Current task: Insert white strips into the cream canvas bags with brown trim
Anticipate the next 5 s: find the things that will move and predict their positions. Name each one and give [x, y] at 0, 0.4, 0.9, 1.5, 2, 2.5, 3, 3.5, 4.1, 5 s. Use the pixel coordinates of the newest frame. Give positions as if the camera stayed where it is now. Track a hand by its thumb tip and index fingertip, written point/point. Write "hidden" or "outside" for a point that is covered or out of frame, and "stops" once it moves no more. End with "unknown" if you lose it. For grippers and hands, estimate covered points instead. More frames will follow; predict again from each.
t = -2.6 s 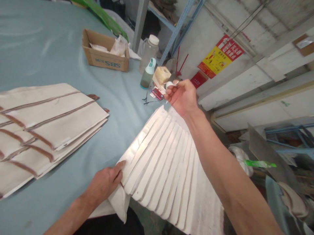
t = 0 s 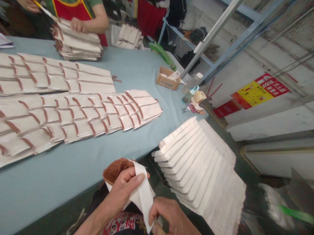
cream canvas bag with brown trim: [125, 184] [118, 187] [109, 196] [106, 208] outside outside [111, 217] [118, 208] [123, 211] [114, 211]
white strip: [145, 193] [137, 190] [135, 187] [128, 199] [128, 230] outside [142, 223] [174, 196] [142, 221] [130, 216]
left hand: [145, 173]/[149, 178] [147, 192]/[139, 208] [142, 204]/[126, 226] [119, 231]/outside [116, 230]/outside outside [104, 190]/[106, 220] [119, 204]/[115, 224] [127, 205]/[131, 217] [117, 222]/[123, 219]
right hand: [158, 233]/[152, 231] [168, 199]/[170, 205] [129, 185]/[125, 194] [118, 203]/[118, 217] outside [122, 232]/[134, 232] [141, 220]/[141, 216] [166, 193]/[174, 205] [147, 218]/outside [132, 210]/[140, 224]

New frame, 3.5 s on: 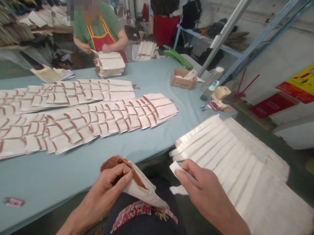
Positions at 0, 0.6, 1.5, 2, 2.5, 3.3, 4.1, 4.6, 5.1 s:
cream canvas bag with brown trim: [135, 183] [134, 181] [125, 179] [129, 175] [133, 177] [137, 169] [136, 200] [135, 204] [145, 200]
white strip: [181, 176] [146, 177] [139, 174] [137, 185] [144, 183] [140, 183] [123, 216] [128, 223] [134, 209]
left hand: [133, 171]/[132, 188] [136, 163]/[141, 177] [129, 169]/[135, 178] [131, 175]/[133, 185] [142, 172]/[143, 182] [143, 171]/[140, 178] [123, 197]/[118, 205] [132, 201]/[123, 210] [140, 184]/[131, 193]
right hand: [173, 172]/[181, 184] [151, 176]/[152, 187] [142, 174]/[146, 182] [140, 181]/[144, 183] [145, 173]/[148, 176] [142, 168]/[146, 174] [126, 192]/[124, 196] [130, 193]/[134, 201] [150, 181]/[151, 188]

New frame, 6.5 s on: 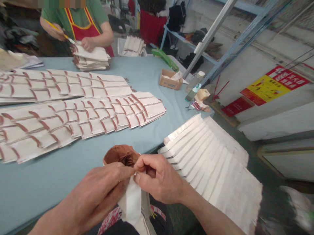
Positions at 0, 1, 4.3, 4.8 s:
cream canvas bag with brown trim: [132, 186] [123, 192] hidden hidden
white strip: [132, 199] [125, 219] hidden hidden
left hand: [123, 179]/[135, 180] [126, 192]/[110, 209] unknown
right hand: [135, 179]/[139, 181] [131, 190]/[133, 195] unknown

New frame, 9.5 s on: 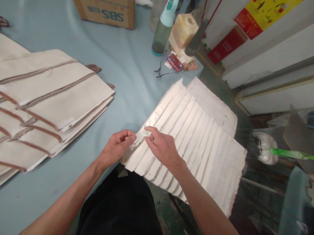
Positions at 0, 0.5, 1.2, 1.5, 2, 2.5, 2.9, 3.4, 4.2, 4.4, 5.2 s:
white strip: [142, 135] [137, 139] [139, 139] [140, 140] [149, 133] [154, 133] [156, 132] [154, 137] [147, 136] [145, 140] [162, 121]
white strip: hidden hidden hidden hidden [137, 132] [144, 129] stops
left hand: [141, 136]/[137, 142] [140, 149]/[137, 147] [139, 143]/[134, 148] [140, 144]/[133, 150] [128, 147]/[128, 142] [145, 136]/[142, 122] [137, 140]/[140, 140] [144, 137]/[145, 139] [131, 144]/[136, 142] [140, 145]/[140, 134] [138, 141]/[135, 149]
right hand: [147, 137]/[143, 129] [142, 139]/[140, 142] [140, 137]/[140, 140] [139, 136]/[143, 139] [147, 129]/[154, 131] [152, 129]/[160, 133] [155, 129]/[163, 134] [152, 133]/[159, 137] [149, 140]/[152, 143] [146, 146]/[145, 147] [166, 112]/[169, 111]

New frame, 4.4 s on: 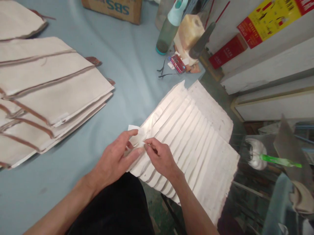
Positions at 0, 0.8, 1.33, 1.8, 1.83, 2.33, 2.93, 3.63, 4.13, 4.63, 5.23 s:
white strip: [144, 141] [162, 122] [171, 105] [186, 86] [195, 79] [198, 168] [82, 173] [11, 200] outside stops
white strip: [137, 133] [137, 133] [137, 133] [137, 133] [137, 133] [137, 133] [150, 133] [145, 139] [150, 136] [152, 138] [149, 128]
left hand: [137, 146]/[138, 134] [134, 141]/[131, 148] [134, 143]/[131, 147] [136, 141]/[132, 146] [135, 141]/[131, 147] [128, 136]/[121, 151] [138, 122]/[130, 129] [145, 125]/[139, 130] [142, 119]/[133, 126] [144, 122]/[131, 132] [145, 137]/[141, 125]
right hand: [143, 147]/[142, 147] [167, 113]/[169, 112] [186, 80]/[193, 78] [207, 60]/[208, 61] [208, 59]/[210, 60] [179, 156]/[172, 153] [47, 198]/[29, 191] outside [137, 158]/[136, 153] [138, 133]/[149, 129] [148, 121]/[147, 128]

